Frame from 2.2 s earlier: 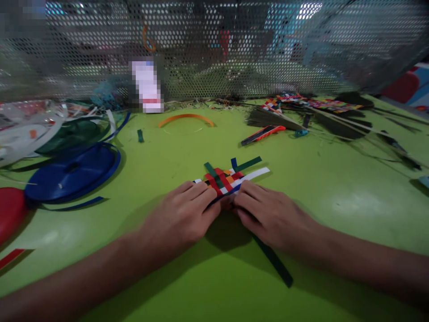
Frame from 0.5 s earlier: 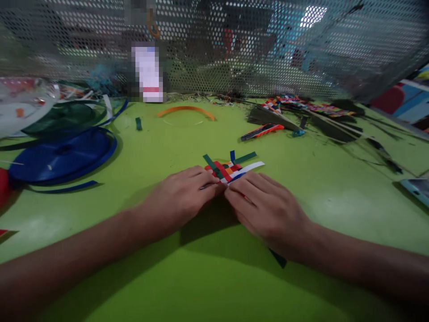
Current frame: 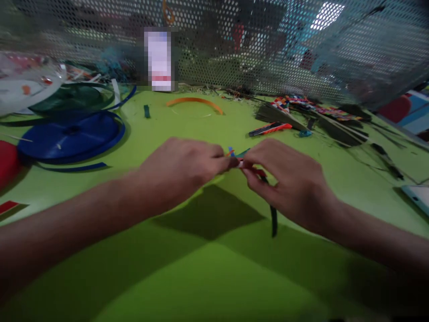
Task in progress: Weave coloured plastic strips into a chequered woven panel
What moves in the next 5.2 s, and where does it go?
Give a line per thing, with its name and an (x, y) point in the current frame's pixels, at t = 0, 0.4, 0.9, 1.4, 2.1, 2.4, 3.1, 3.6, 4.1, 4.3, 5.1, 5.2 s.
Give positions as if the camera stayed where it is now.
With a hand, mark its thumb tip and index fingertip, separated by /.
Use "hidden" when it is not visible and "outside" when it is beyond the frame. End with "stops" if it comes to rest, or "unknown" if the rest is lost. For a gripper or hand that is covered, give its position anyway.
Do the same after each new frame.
multicoloured woven strip panel: (235, 160) (231, 169) (237, 172) (236, 168) (235, 167) (236, 167) (234, 157) (210, 172) (215, 189) stops
left hand: (224, 170)/(229, 169) (226, 182)/(216, 181) (224, 185)/(231, 178) (223, 183)/(233, 179) (224, 184)/(224, 185) (224, 185)/(223, 184) (220, 181)/(234, 168) (207, 156)/(206, 141) (218, 186)/(217, 186) (215, 183)/(212, 189) (216, 170)/(212, 170) (216, 174)/(212, 173)
right hand: (245, 168)/(239, 174) (241, 183)/(237, 187) (258, 182)/(252, 184) (256, 184)/(242, 183) (253, 184)/(259, 194) (255, 184)/(259, 193) (240, 162)/(237, 171) (237, 166)/(232, 174) (235, 180)/(234, 180) (234, 180)/(238, 181) stops

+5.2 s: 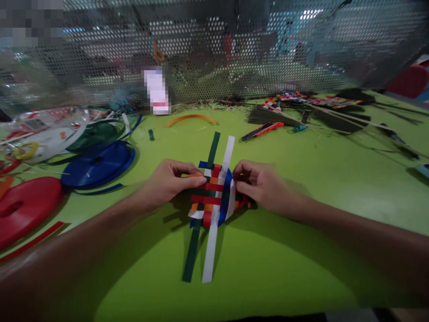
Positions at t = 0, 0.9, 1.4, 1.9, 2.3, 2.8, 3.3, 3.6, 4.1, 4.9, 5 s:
multicoloured woven strip panel: (214, 195) (213, 202) (216, 179) (221, 172) (218, 176) (220, 171) (219, 175) (219, 176) (219, 174) (226, 158) (230, 150)
left hand: (210, 181)/(208, 180) (203, 185)/(197, 188) (196, 157)/(191, 153) (207, 176)/(206, 179) (209, 185)/(204, 184) (207, 177)/(204, 178) (213, 190)/(200, 185) (217, 190)/(216, 184) (214, 184)/(213, 181) (206, 165)/(204, 158) (193, 148)/(195, 149)
right hand: (230, 186)/(234, 184) (232, 188)/(231, 188) (236, 174)/(238, 174) (240, 168)/(242, 167) (238, 172)/(239, 169) (238, 168)/(238, 166) (237, 171)/(238, 170) (237, 171)/(238, 170) (237, 170)/(238, 168) (243, 158)/(244, 159) (248, 151)/(248, 152)

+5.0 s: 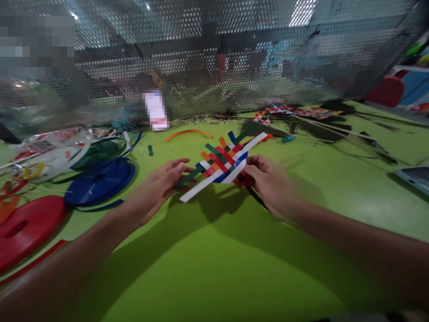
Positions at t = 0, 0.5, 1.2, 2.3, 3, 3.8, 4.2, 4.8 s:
multicoloured woven strip panel: (223, 164) (227, 168) (215, 181) (218, 182) (216, 183) stops
left hand: (189, 165)/(192, 165) (189, 170)/(179, 159) (211, 197)/(215, 191) (218, 200)/(219, 195) (215, 201)/(216, 202) (213, 201)/(222, 200) (209, 204)/(216, 200) (215, 206)/(216, 200)
right hand: (240, 165)/(240, 165) (238, 170)/(240, 171) (231, 194)/(223, 196) (236, 195)/(225, 194) (229, 203)/(227, 198) (234, 198)/(230, 200) (232, 199)/(229, 201) (230, 199)/(232, 199)

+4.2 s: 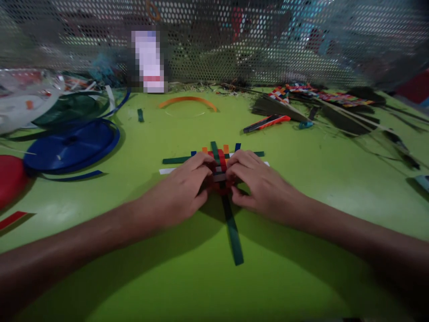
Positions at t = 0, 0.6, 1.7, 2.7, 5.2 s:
left hand: (206, 188)/(213, 184) (213, 191)/(214, 184) (208, 191)/(219, 194) (206, 195)/(224, 192) (209, 197)/(226, 188)
right hand: (233, 185)/(229, 187) (231, 185)/(233, 185) (248, 178)/(237, 182) (242, 180)/(234, 182) unknown

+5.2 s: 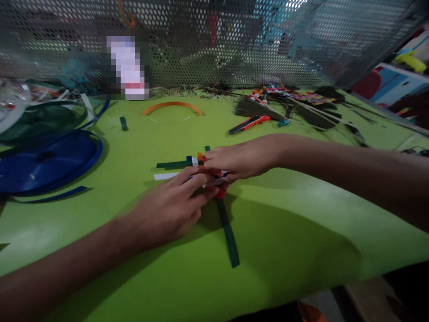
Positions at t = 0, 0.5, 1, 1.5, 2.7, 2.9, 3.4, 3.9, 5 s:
left hand: (202, 200)/(218, 190) (197, 197)/(204, 193) (198, 195)/(209, 184) (197, 195)/(209, 183) (193, 192)/(203, 184) (190, 189)/(202, 180) (212, 196)/(219, 187) (217, 200)/(217, 198) (211, 202)/(227, 188)

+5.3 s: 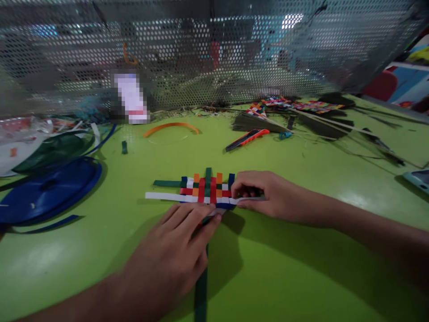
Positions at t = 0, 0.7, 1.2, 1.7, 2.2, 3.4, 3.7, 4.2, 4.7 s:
multicoloured woven strip panel: (208, 193) (207, 194) (206, 194) (206, 195) (206, 192) (208, 209) stops
left hand: (203, 239)/(222, 220) (203, 239)/(222, 219) (202, 240)/(222, 219) (202, 237)/(222, 217) (206, 232)/(221, 211) (199, 260)/(215, 236) (200, 265)/(218, 240) (200, 235)/(219, 231) (212, 234)/(218, 238)
right hand: (237, 202)/(234, 200) (236, 203)/(233, 201) (237, 203)/(234, 202) (231, 206)/(229, 203) (231, 202)/(224, 203) (229, 224)/(235, 229) (235, 227)/(230, 230) (240, 235)/(232, 227) (234, 229)/(230, 225)

